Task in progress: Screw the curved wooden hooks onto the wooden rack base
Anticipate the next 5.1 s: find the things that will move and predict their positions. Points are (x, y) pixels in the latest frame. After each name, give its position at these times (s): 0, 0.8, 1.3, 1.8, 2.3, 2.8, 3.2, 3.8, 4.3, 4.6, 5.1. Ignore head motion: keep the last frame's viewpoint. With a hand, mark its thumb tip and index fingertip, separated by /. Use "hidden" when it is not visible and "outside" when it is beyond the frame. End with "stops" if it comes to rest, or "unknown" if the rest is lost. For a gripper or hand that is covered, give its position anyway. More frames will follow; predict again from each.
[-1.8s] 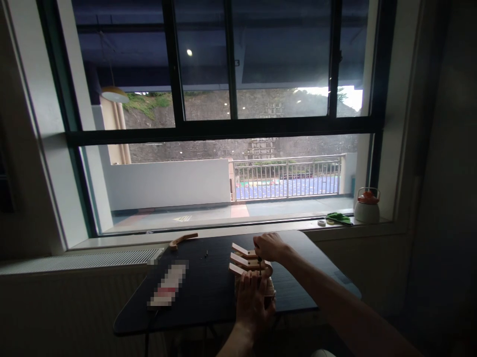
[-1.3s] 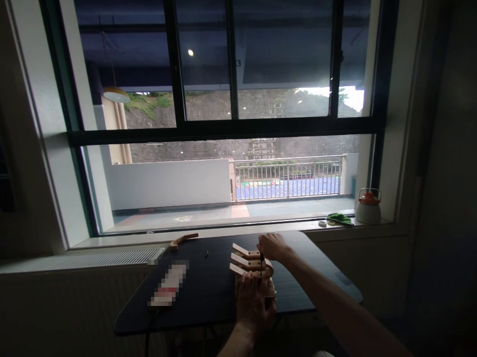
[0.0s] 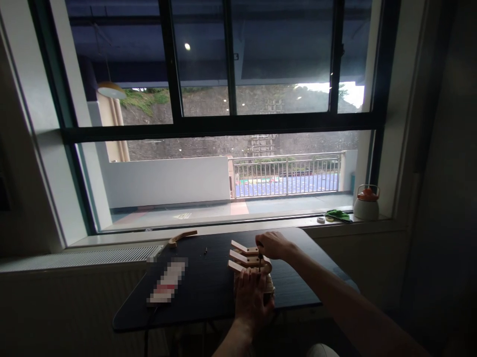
left hand: (270, 294)/(267, 269) (273, 295)/(267, 269) (272, 295)/(267, 270) (273, 296)/(267, 269) (273, 297)/(266, 269) (273, 296)/(266, 270) (273, 296)/(266, 269) (273, 297)/(265, 272) (273, 297)/(266, 270) (274, 296)/(265, 273) (265, 307)/(265, 270)

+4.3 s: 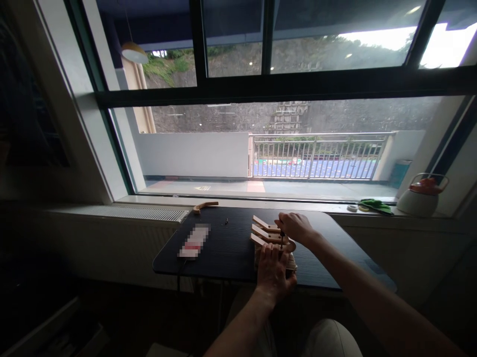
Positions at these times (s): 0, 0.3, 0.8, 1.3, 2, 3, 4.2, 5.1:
left hand: (296, 275)/(291, 249) (297, 274)/(289, 251) (287, 282)/(290, 249) (287, 279)/(291, 246) (298, 277)/(292, 248) stops
right hand: (277, 220)/(283, 224) (279, 226)/(281, 226) (278, 226)/(282, 226) (276, 223)/(282, 225) (283, 226)/(284, 227) (284, 225)/(286, 226) (284, 228)/(285, 227) (281, 226)/(285, 227)

